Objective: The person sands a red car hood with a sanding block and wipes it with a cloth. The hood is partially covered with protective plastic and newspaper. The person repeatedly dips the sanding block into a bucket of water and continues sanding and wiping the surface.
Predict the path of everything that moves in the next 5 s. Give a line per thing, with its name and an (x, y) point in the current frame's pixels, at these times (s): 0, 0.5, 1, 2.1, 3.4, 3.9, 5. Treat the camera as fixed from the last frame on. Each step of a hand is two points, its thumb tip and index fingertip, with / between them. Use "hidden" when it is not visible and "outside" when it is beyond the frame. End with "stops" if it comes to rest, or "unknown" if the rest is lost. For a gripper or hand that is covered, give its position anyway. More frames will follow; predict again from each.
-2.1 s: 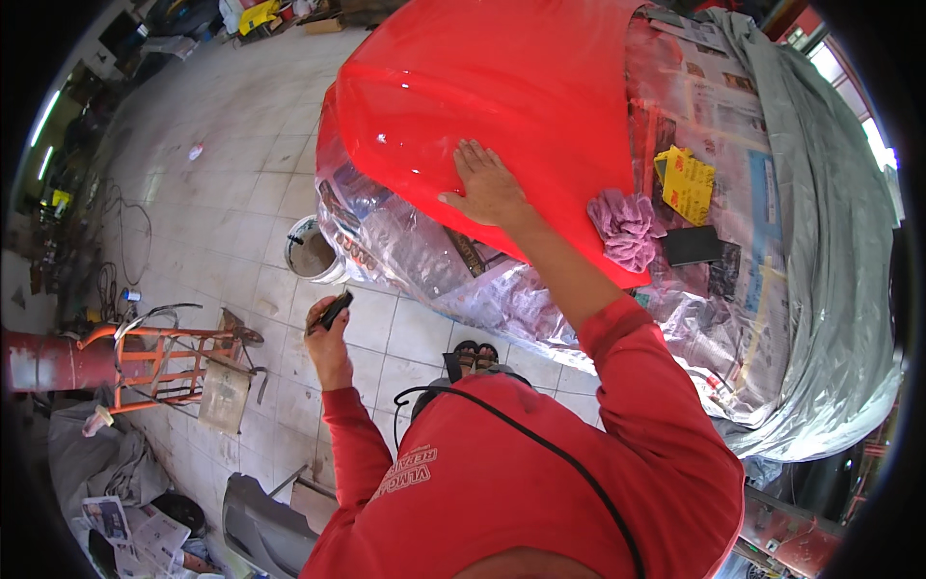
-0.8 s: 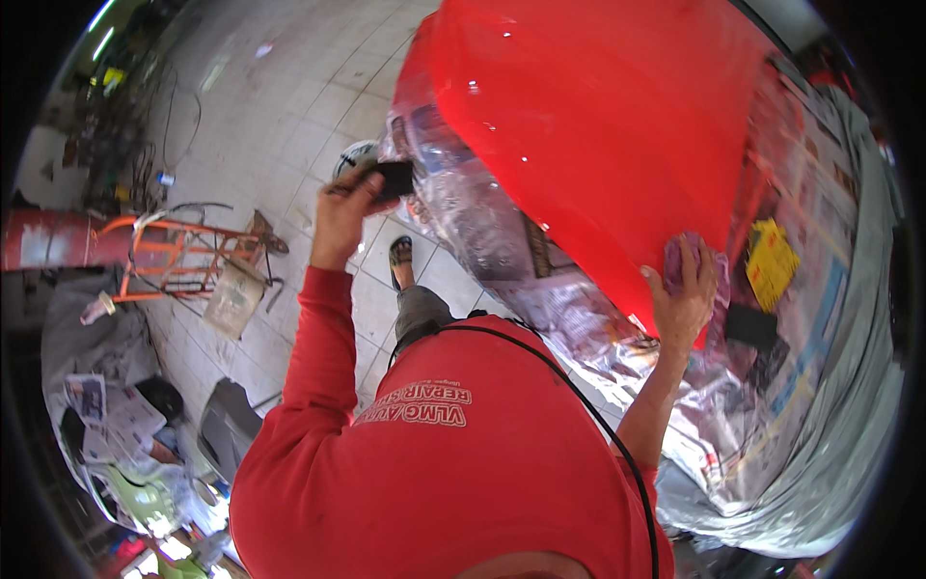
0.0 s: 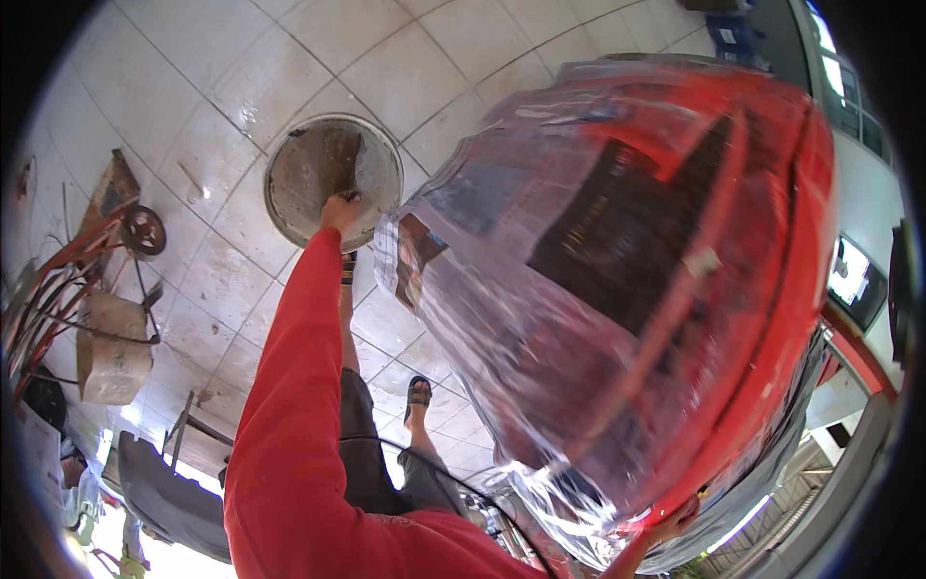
black sandpaper-wrapped sanding block: (349, 198) (353, 204) (529, 271) (733, 427) (726, 431) (758, 411) (699, 445)
pink cloth: (666, 490) (661, 489) (656, 487) (642, 498) stops
left hand: (360, 196)/(354, 194) (345, 214)/(345, 198) (533, 277)/(546, 224) (681, 452)/(727, 409) (678, 450)/(703, 445) (705, 420)/(730, 416) (677, 461)/(692, 448)
right hand: (692, 503)/(696, 498) (686, 518)/(693, 513) (665, 489)/(680, 490) (649, 503)/(657, 506) (645, 507)/(651, 509) (649, 511)/(653, 513) (647, 505)/(653, 505)

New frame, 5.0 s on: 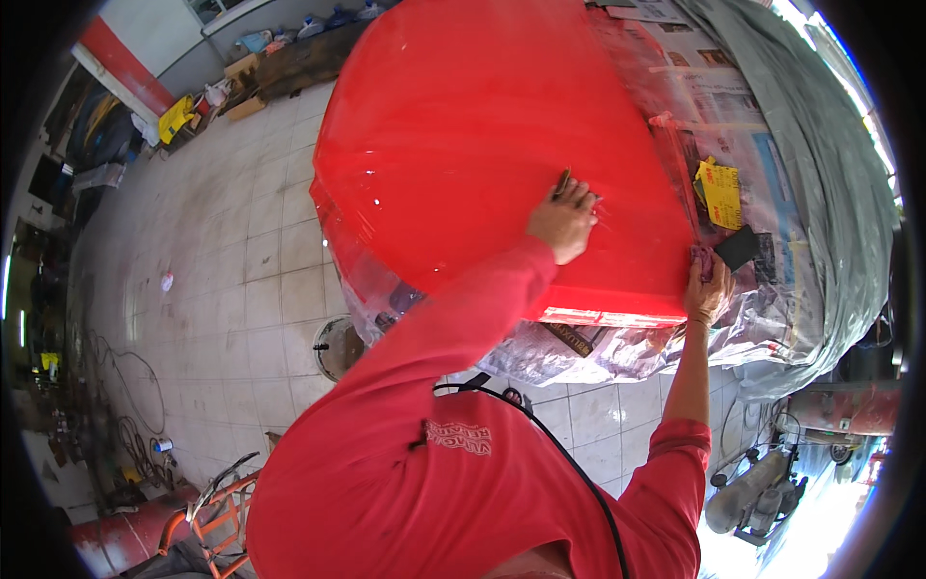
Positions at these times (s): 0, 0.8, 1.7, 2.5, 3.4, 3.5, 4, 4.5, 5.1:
black sandpaper-wrapped sanding block: (563, 187) (315, 179) (320, 177) (322, 198) (393, 270) (349, 239) (337, 234) (352, 220) (395, 247)
left hand: (576, 216)/(572, 194) (352, 159)/(320, 169) (362, 151)/(325, 160) (363, 172)/(330, 175) (439, 276)/(398, 234) (410, 240)/(370, 213) (390, 211)/(348, 210) (426, 237)/(381, 205) (468, 283)/(446, 227)

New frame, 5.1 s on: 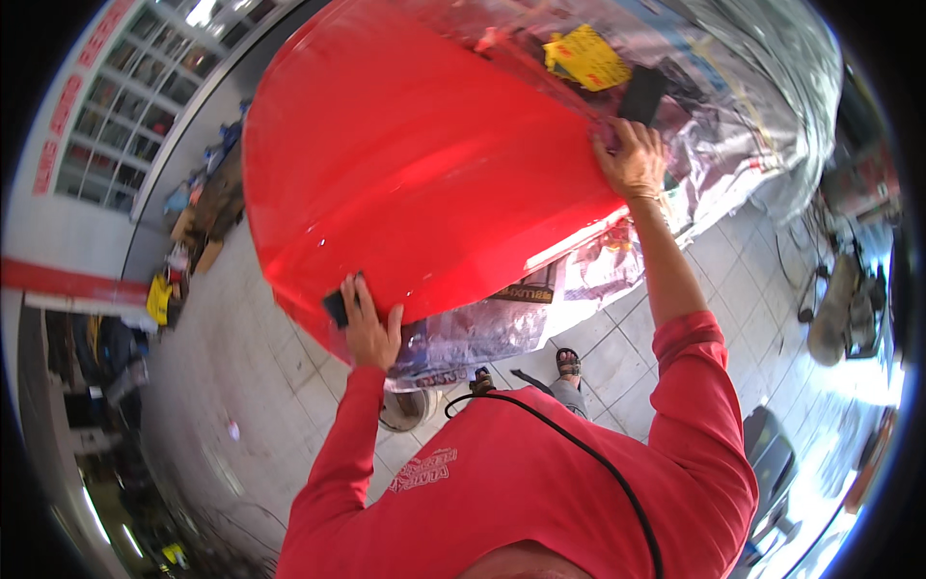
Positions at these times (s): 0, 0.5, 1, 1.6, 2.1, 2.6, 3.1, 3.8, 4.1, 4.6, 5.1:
black sandpaper-wrapped sanding block: (339, 307) (448, 228) (493, 200) (315, 306) (304, 302) (302, 298) (378, 233) (310, 270) (544, 123) (388, 201) (311, 249)
pink cloth: (611, 138) (611, 131) (615, 131) (637, 127) (637, 129) (632, 130) (635, 129) (611, 130) (603, 127) (614, 133) (615, 130)
left hand: (416, 297)/(369, 266) (513, 264)/(491, 211) (539, 245)/(510, 188) (356, 290)/(318, 282) (351, 291)/(315, 278) (347, 283)/(313, 272) (429, 240)/(381, 214) (375, 254)/(341, 231) (589, 176)/(574, 128) (442, 233)/(432, 185) (367, 255)/(353, 217)
right hand: (599, 136)/(612, 122) (603, 135)/(613, 120) (606, 128)/(616, 114) (622, 122)/(631, 109) (623, 126)/(631, 111) (620, 127)/(627, 113) (619, 125)/(628, 111) (606, 130)/(618, 118) (603, 133)/(614, 120) (607, 133)/(620, 121) (612, 132)/(624, 121)

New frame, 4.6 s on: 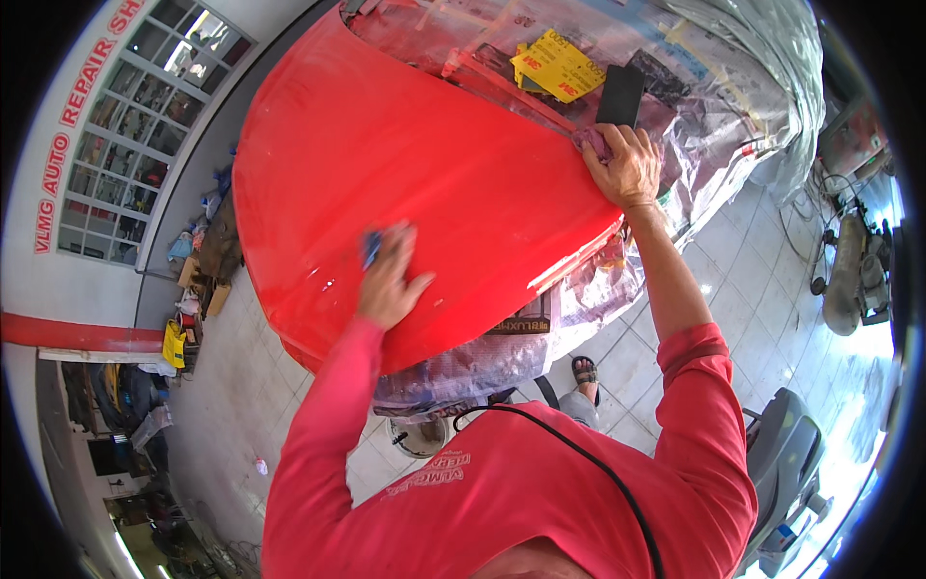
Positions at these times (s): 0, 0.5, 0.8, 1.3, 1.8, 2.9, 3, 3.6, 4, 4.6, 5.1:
black sandpaper-wrapped sanding block: (375, 248) (308, 301) (446, 183) (287, 335) (289, 348) (546, 187) (543, 196) (571, 157) (567, 173) (540, 178) (536, 184)
pink cloth: (593, 142) (595, 139) (591, 140) (600, 137) (608, 133) (597, 142) (618, 147) (718, 349) (726, 373) (725, 321) (734, 312)
left hand: (433, 272)/(416, 225) (364, 300)/(345, 265) (494, 223)/(475, 175) (324, 309)/(298, 305) (335, 304)/(307, 306) (598, 238)/(571, 183) (601, 239)/(575, 183) (629, 204)/(594, 151) (630, 200)/(582, 152) (617, 192)/(563, 154) (604, 183)/(541, 159)
right hand: (587, 143)/(598, 129) (591, 141)/(602, 128) (583, 141)/(593, 128) (594, 137)/(602, 122) (603, 133)/(610, 118) (603, 147)/(612, 133) (615, 149)/(621, 135) (722, 337)/(714, 335) (731, 350)/(719, 353) (724, 305)/(716, 312) (725, 302)/(726, 311)

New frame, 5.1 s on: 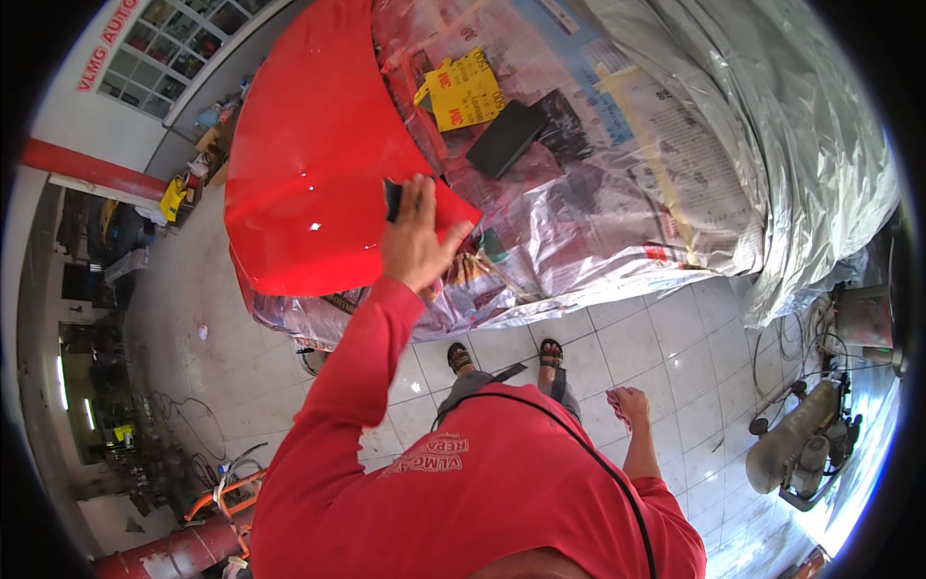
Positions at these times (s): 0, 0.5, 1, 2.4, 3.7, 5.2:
black sandpaper-wrapped sanding block: (396, 200) (385, 167) (334, 294) (303, 298) (270, 302) (466, 221)
pink cloth: (619, 404) (627, 391) (634, 372) (406, 214) (422, 206) (407, 202)
left hand: (469, 221)/(421, 177) (448, 172)/(401, 148) (385, 270)/(338, 261) (327, 243)/(300, 271) (302, 262)/(274, 276) (451, 208)/(448, 157)
right hand: (615, 389)/(612, 398) (623, 378)/(622, 389) (625, 363)/(622, 370) (413, 236)/(395, 199) (419, 224)/(412, 186) (489, 230)/(499, 210)

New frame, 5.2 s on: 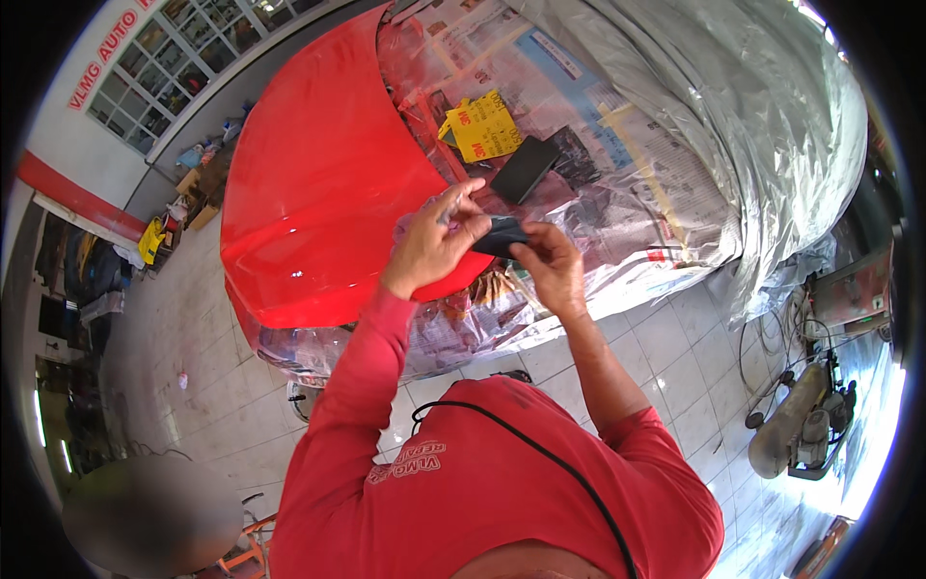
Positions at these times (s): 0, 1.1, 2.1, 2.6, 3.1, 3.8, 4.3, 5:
black sandpaper-wrapped sanding block: (499, 236) (541, 169) stops
pink cloth: (420, 227) (420, 227) (420, 227) (420, 227) (307, 299) (316, 423) (342, 401) (334, 409)
yellow-backed 3M sandpaper sheet: (483, 127) (446, 43) (507, 64) stops
gray-green sandpaper piece: hidden (460, 121) (427, 221) (300, 350) (279, 380) hidden hidden hidden
left hand: (484, 226)/(479, 182) (413, 43)/(414, 48) (398, 245)/(402, 232) (293, 347)/(297, 340) (272, 380)/(268, 367) (312, 413)/(316, 414) (346, 399)/(344, 396) (332, 401)/(338, 404)
right hand: (512, 248)/(519, 230) (469, 243)/(468, 220) (421, 220)/(422, 217) (396, 265)/(394, 213) (293, 313)/(301, 293) (274, 293)/(281, 245) (259, 292)/(267, 239) (269, 292)/(274, 242)

